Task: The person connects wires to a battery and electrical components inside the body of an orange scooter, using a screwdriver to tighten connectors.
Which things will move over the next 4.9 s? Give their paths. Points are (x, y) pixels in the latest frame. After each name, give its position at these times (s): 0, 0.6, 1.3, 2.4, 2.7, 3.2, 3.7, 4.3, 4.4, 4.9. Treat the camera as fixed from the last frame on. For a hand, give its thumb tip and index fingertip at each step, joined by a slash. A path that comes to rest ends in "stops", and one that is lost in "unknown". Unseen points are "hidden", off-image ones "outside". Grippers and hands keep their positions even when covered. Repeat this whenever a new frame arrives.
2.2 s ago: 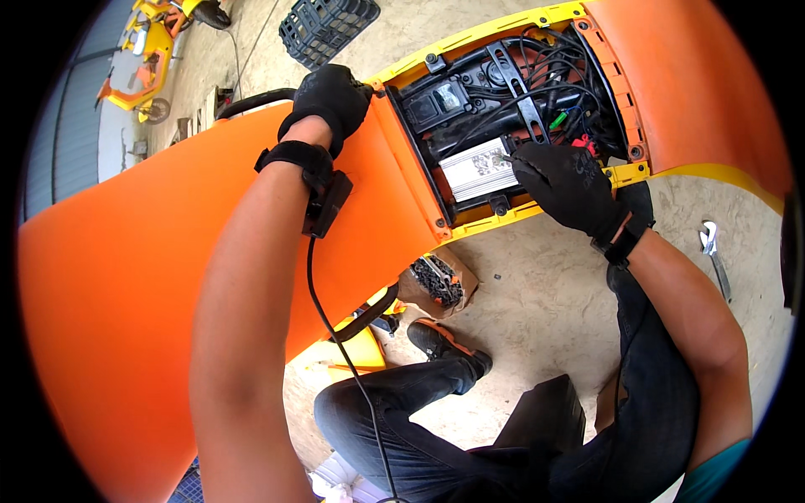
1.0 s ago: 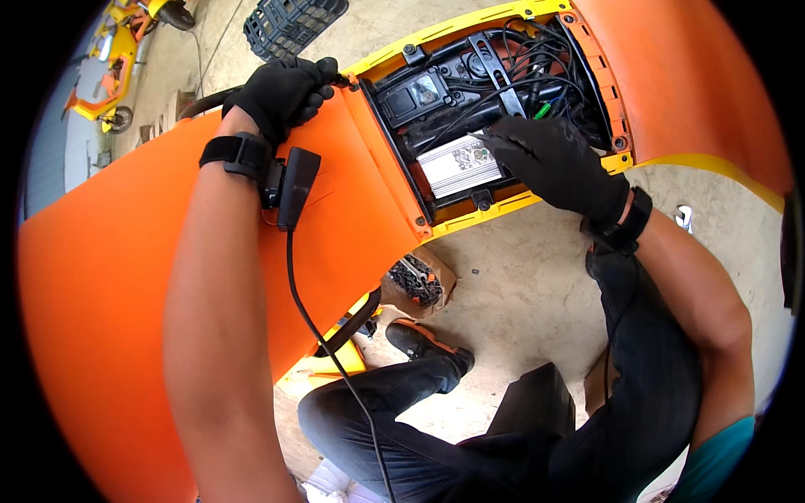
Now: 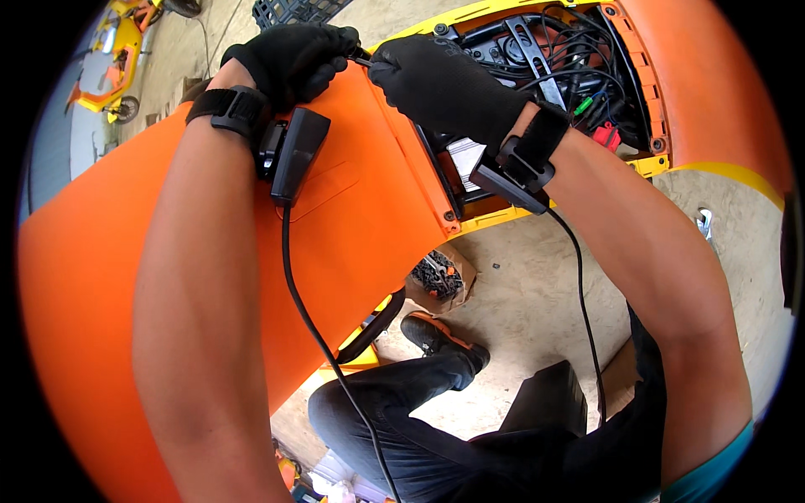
black socket driver with metal bit: (357, 53) (372, 50) (362, 62) (363, 59) (368, 61) (367, 61) (377, 68) (362, 57) stops
long chrome socket wrench: (370, 64) (379, 62) (354, 140) (335, 113) (343, 108) (401, 115) (415, 7) (369, 14) (364, 12) (354, 18)
thin dark metal rod: (358, 59) (369, 56) hidden hidden (345, 88) (370, 91) (390, 25) (359, 36) (357, 34) (353, 42)
left hand: (342, 60)/(350, 51) (350, 56)/(369, 50) (351, 42)/(355, 62) (356, 38)/(351, 60) (366, 39)/(350, 62) (360, 46)/(349, 66) (376, 59)/(354, 60) (379, 52)/(358, 55) (381, 52)/(361, 55) (380, 58)/(362, 69)
right hand: (395, 83)/(391, 73) (398, 102)/(382, 84) (364, 125)/(348, 93) (331, 104)/(311, 133) (330, 110)/(320, 141) (428, 154)/(422, 142) outside outside outside outside

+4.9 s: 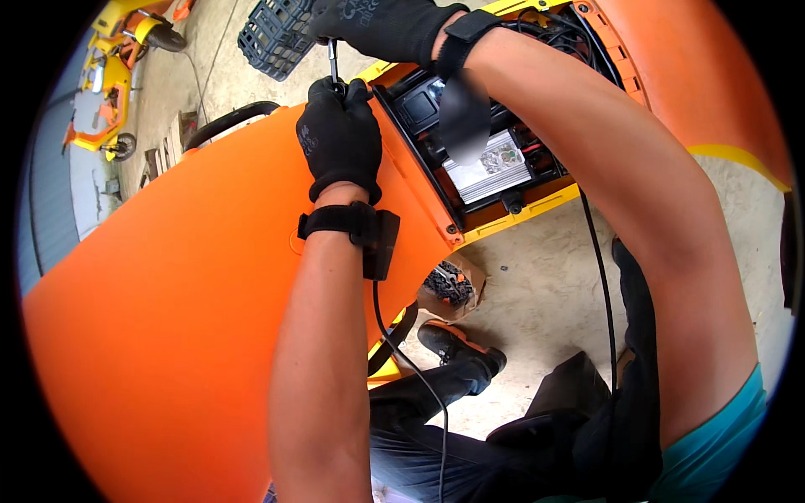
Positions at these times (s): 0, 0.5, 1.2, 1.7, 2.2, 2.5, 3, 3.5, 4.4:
long chrome socket wrench: (332, 49) (372, 51) (347, 130) (366, 130) (380, 28) (347, 38) (339, 40) (326, 58) (371, 51)
thin dark metal rod: (335, 73) (353, 68) (342, 107) (345, 112) (367, 47) (343, 60) (343, 63) (338, 71) (354, 64)
left hand: (362, 85)/(346, 97) (361, 84)/(348, 79) (337, 96)/(340, 77) (328, 76)/(338, 75) (354, 79)/(347, 91) (361, 79)/(353, 88) (362, 81)/(352, 88) (365, 86)/(354, 89) (351, 84)/(347, 89)
right hand: (297, 34)/(303, 32) (395, 29)/(395, 29) (345, 184)/(342, 176) (378, 168)/(384, 157) (395, 16)/(392, 16) (347, 10)/(344, 7) (330, 22)/(334, 20) (276, 32)/(283, 27) (398, 36)/(402, 34)

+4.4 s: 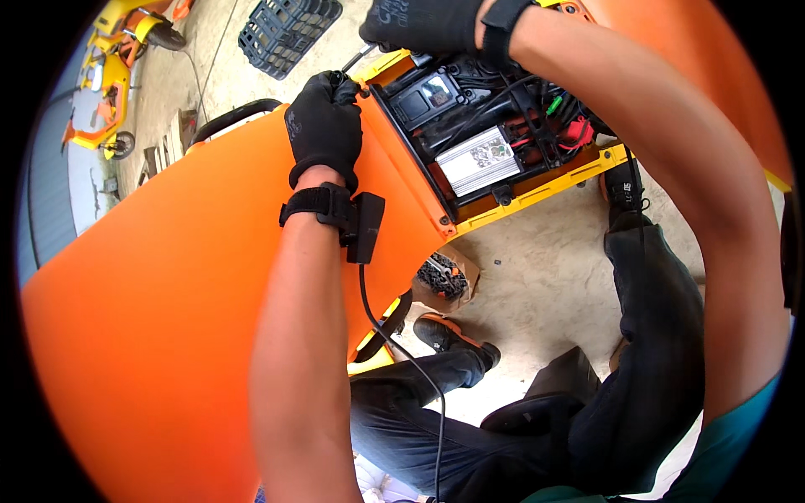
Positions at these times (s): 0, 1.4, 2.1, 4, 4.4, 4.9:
long chrome socket wrench: (366, 52) (388, 67) (337, 124) (334, 50) (366, 60) (357, 110)
thin dark metal rod: (350, 64) (367, 70) hidden (337, 65) (351, 68) (346, 99)
left hand: (347, 83)/(343, 88) (362, 74)/(350, 69) (337, 74)/(328, 86) (341, 77)/(318, 90) (344, 77)/(343, 72) (335, 93)/(337, 67)
right hand: (391, 37)/(396, 35) (411, 73)/(409, 64) (319, 158)/(334, 166) (288, 42)/(292, 39) (385, 55)/(388, 47) (372, 143)/(370, 138)

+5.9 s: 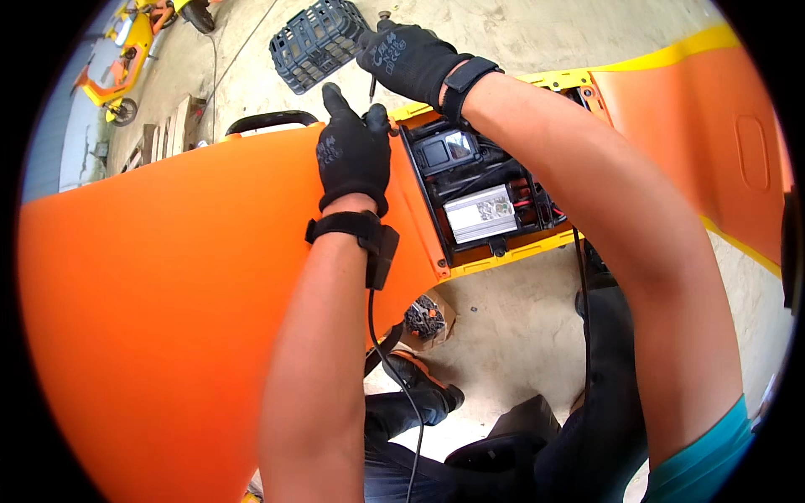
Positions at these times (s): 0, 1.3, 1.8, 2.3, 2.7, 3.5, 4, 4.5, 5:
black socket driver with metal bit: (381, 123) (379, 120) (377, 124) (380, 118) (360, 104) (347, 113) (519, 387) (526, 403) (533, 502)
long chrome socket wrench: (376, 65) (402, 99) (400, 131) (371, 159) (501, 172) (636, 309) (556, 413) (568, 422) (687, 465)
thin dark metal rod: (372, 92) (385, 103) (386, 125) hidden hidden hidden (512, 413) (538, 430) (677, 459)
left hand: (379, 113)/(327, 93) (373, 115)/(372, 101) (388, 109)/(381, 119) (377, 102)/(368, 106) (336, 121)/(336, 102) (343, 124)/(351, 109) (508, 404)/(510, 381) (510, 420)/(518, 396) outside/(547, 499)
right hand: (379, 60)/(370, 56) (419, 99)/(419, 90) (414, 138)/(423, 136) (361, 184)/(362, 171) (506, 199)/(500, 192) (635, 296)/(627, 288) (525, 435)/(537, 414) (550, 436)/(556, 425) (676, 474)/(674, 453)

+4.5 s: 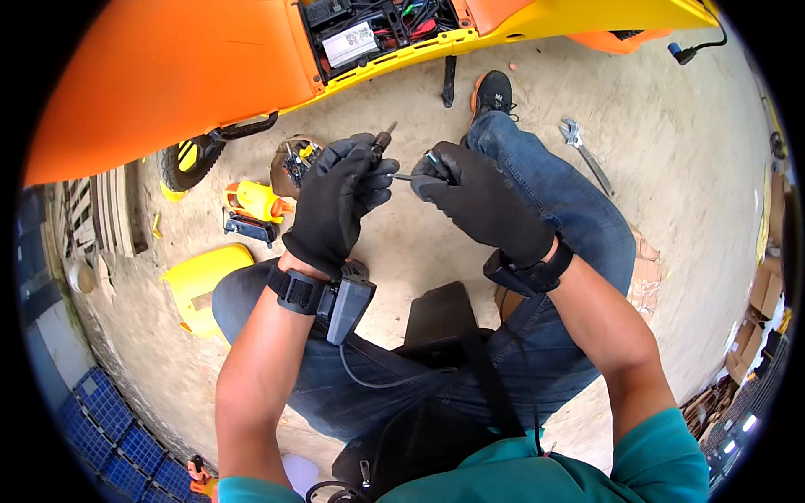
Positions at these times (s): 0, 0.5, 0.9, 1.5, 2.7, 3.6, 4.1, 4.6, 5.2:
black socket driver with metal bit: (381, 142) (408, 259) (453, 374) (476, 419) (461, 391) (328, 447) (348, 425) (404, 360) (651, 346)
long chrome socket wrench: (439, 166) (646, 194) (600, 369) hidden (526, 365) (478, 339) (437, 315) (689, 211) (656, 115)
thin dark metal rod: (404, 177) (617, 170) hidden hidden hidden hidden hidden (664, 196) (661, 143)
left hand: (364, 156)/(375, 143) (430, 297)/(441, 278) (460, 397)/(459, 388) (474, 425)/(478, 419) (459, 400)/(464, 391) (332, 456)/(344, 450) (324, 432)/(331, 426) (469, 369)/(473, 339) (661, 367)/(659, 354)
right hand: (420, 182)/(430, 181) (637, 203)/(612, 179) (595, 379)/(594, 374) (528, 446)/(535, 445) (529, 379)/(525, 355) (382, 453)/(378, 447) (438, 355)/(426, 319) (684, 205)/(666, 193) (642, 131)/(620, 108)

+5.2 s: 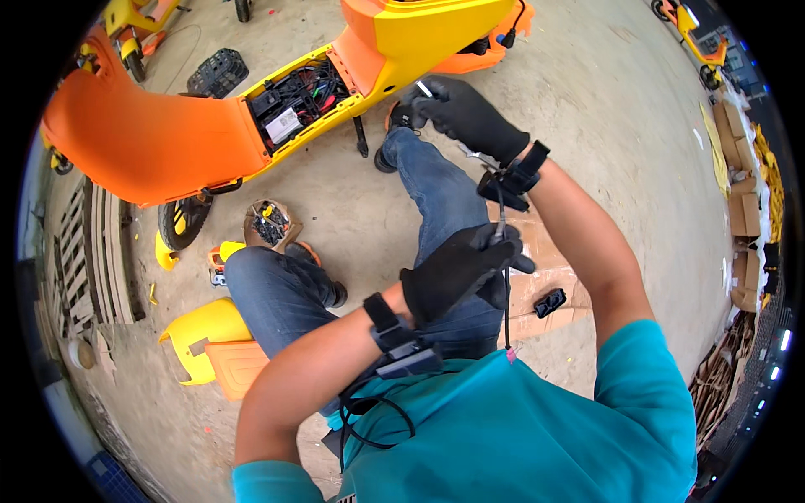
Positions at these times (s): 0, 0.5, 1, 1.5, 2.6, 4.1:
black socket driver with metal bit: (498, 235) (368, 181) (278, 151) (282, 124) (277, 145) (269, 150)
long chrome socket wrench: (429, 94) (401, 68) (334, 111) (319, 104) (306, 119) (302, 133)
thin dark metal rod: (425, 107) (362, 77) (305, 121) (294, 116) (295, 124) hidden
left hand: (514, 246)/(522, 245) (365, 229)/(377, 226) (271, 143)/(285, 131) (276, 125)/(285, 113) (278, 141)/(287, 134) (277, 141)/(285, 138)
right hand: (417, 108)/(408, 105) (383, 74)/(369, 79) (313, 115)/(313, 121) (305, 114)/(306, 118) (299, 132)/(308, 133) (293, 143)/(301, 142)

